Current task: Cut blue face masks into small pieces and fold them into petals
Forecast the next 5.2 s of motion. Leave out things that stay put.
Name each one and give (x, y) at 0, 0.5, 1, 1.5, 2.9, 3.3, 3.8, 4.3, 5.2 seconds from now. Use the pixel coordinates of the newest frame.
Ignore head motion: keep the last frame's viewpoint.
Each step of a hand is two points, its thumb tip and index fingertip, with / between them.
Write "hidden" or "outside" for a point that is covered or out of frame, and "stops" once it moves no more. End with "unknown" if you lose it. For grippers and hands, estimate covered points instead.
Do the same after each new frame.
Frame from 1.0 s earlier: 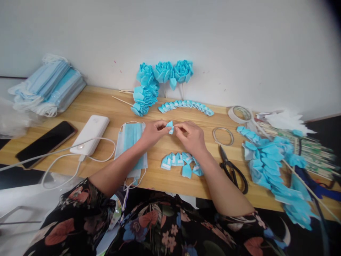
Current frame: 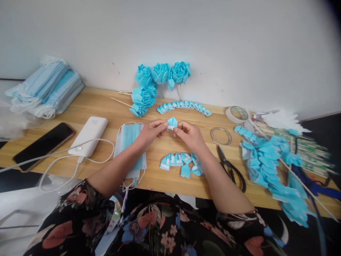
left hand: (170, 123)/(168, 130) (168, 126)/(165, 130) (170, 128)/(168, 132) (169, 129)/(169, 132) (171, 127)/(167, 133) (169, 127)/(166, 131) (170, 129)/(169, 131) (169, 129)/(170, 131) (166, 131)/(169, 133)
right hand: (173, 129)/(177, 134) (177, 126)/(177, 123) (173, 130)/(171, 131) (174, 131)/(170, 132) (175, 128)/(174, 118) (175, 129)/(173, 119) (175, 129)/(173, 118) (174, 129)/(172, 119) (174, 130)/(170, 121)

